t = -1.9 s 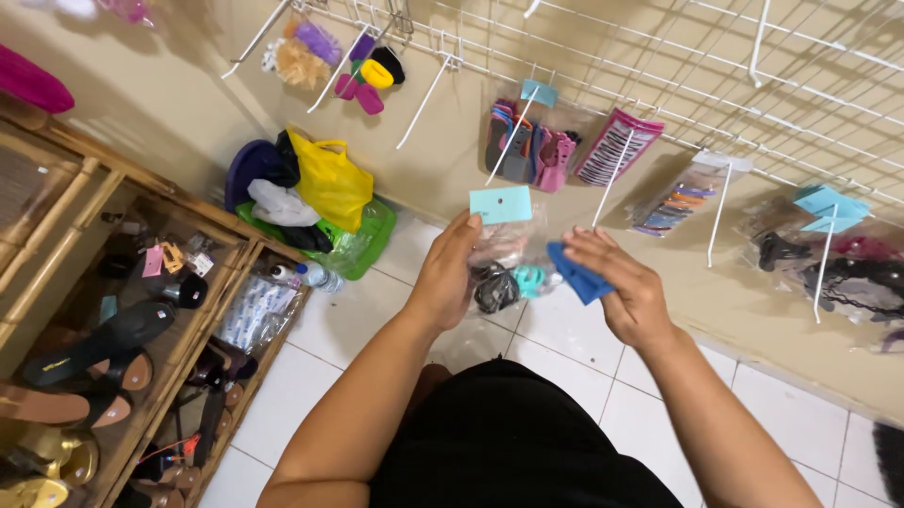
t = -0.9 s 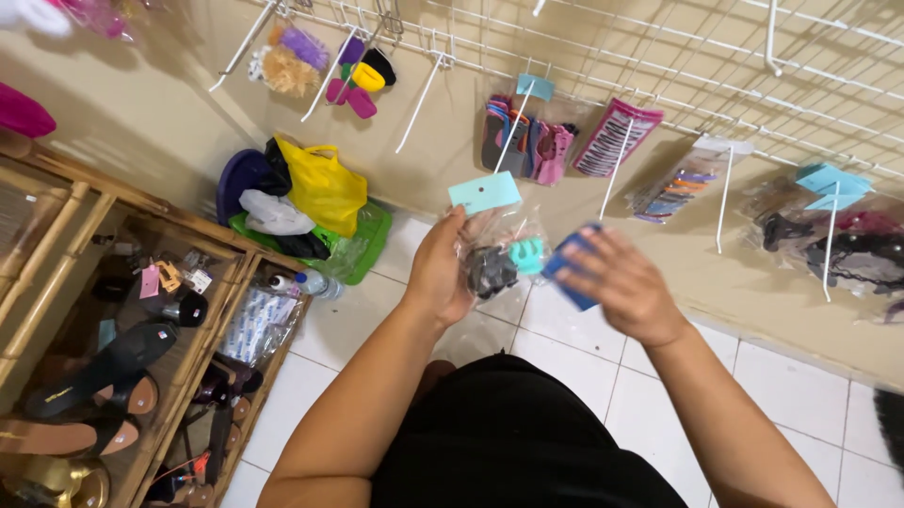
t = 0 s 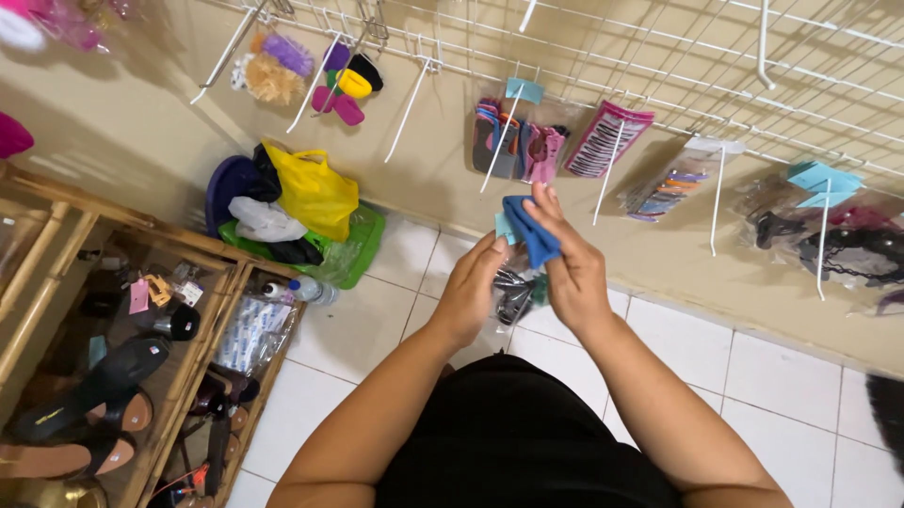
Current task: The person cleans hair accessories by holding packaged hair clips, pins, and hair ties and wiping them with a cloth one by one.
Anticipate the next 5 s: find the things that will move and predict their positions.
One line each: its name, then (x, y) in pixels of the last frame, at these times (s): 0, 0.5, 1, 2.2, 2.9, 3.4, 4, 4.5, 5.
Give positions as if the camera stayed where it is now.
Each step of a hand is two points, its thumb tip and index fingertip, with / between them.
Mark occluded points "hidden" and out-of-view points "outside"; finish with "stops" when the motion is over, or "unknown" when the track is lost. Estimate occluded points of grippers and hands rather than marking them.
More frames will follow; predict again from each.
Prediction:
clear packet of black and teal hair claw clips: (514, 279) (504, 220) (499, 276) (508, 240) (514, 234) (520, 210) (507, 266) (493, 270) (487, 226)
blue cleaning cloth: (533, 233) (498, 256) (510, 221) (545, 284) (522, 290) (507, 247) (518, 216) (504, 233) (519, 260)
left hand: (495, 243)/(520, 232) (482, 238)/(506, 219) (487, 243)/(510, 236) (472, 205)/(490, 173) (486, 217)/(511, 201) (514, 243)/(520, 211) (496, 240)/(519, 232) (479, 225)/(507, 213) (465, 196)/(503, 192)
right hand: (548, 257)/(520, 213) (532, 263)/(495, 229) (536, 246)/(500, 208) (550, 264)/(538, 250) (523, 297)/(523, 259) (530, 255)/(492, 229) (536, 236)/(512, 195) (519, 255)/(492, 217) (533, 282)/(502, 273)

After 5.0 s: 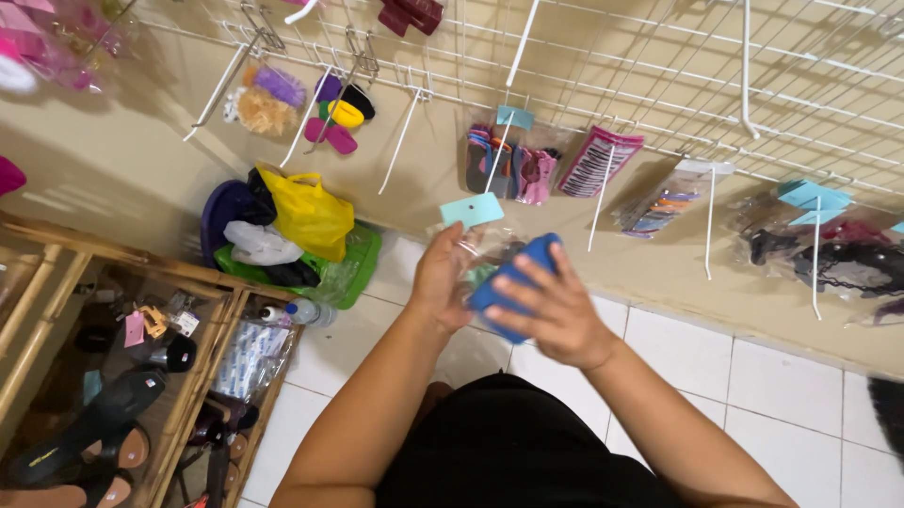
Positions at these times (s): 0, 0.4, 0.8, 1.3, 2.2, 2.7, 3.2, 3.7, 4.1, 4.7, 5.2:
clear packet of black and teal hair claw clips: (482, 251) (499, 264) (501, 254) (505, 235) (508, 294) (499, 315) (502, 295) (487, 280) (487, 260) (498, 301) (487, 239)
blue cleaning cloth: (514, 286) (541, 281) (536, 283) (511, 276) (525, 249) (512, 263) (536, 263) (549, 298) (511, 293) (509, 247) (494, 286)
left hand: (458, 223)/(495, 217) (476, 238)/(507, 232) (485, 234)/(507, 211) (485, 250)/(507, 230) (498, 270)/(521, 263) (497, 272)/(520, 274) (483, 260)/(512, 255) (462, 243)/(496, 234) (468, 237)/(502, 229) (487, 265)/(506, 245) (456, 234)/(488, 209)
right hand: (529, 307)/(498, 301) (552, 308)/(529, 308) (571, 294)/(537, 276) (555, 284)/(517, 272) (545, 273)/(511, 241) (537, 273)/(502, 252) (557, 273)/(530, 243) (574, 298)/(538, 282) (530, 308)/(495, 304) (530, 268)/(502, 234) (503, 310)/(466, 285)

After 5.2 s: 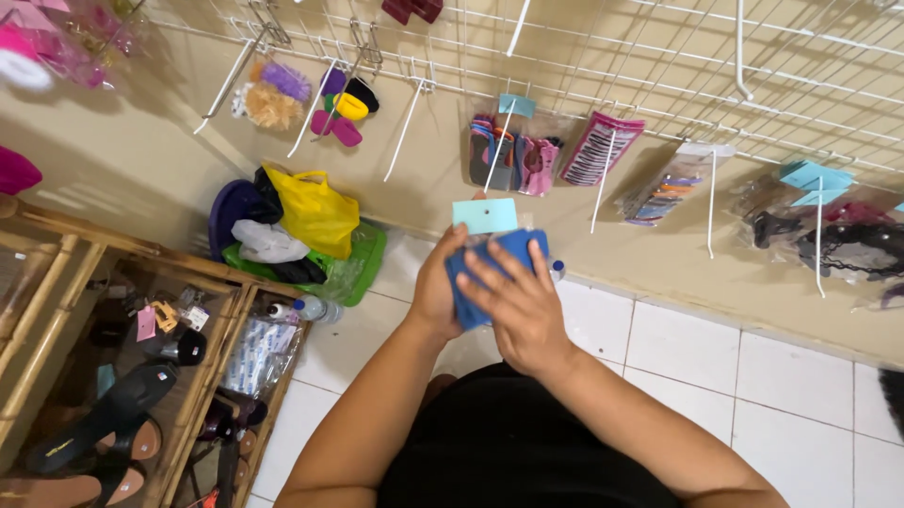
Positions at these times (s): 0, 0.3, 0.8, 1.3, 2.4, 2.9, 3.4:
clear packet of black and teal hair claw clips: (487, 230) (465, 252) (515, 256) (523, 270) (512, 291) (500, 308) (489, 267)
blue cleaning cloth: (494, 277) (530, 284) (548, 266) (572, 283) (527, 239) (503, 255) (532, 272)
left hand: (456, 225)/(487, 201) (429, 214)/(454, 186) (504, 235)/(481, 187) (499, 241)/(524, 234) (506, 261)/(524, 244) (502, 264)/(518, 251) (467, 227)/(491, 216)
right hand: (503, 301)/(467, 275) (553, 294)/(518, 285) (518, 286)/(533, 234) (568, 277)/(560, 264) (540, 260)/(521, 221) (522, 274)/(494, 242) (541, 287)/(520, 267)

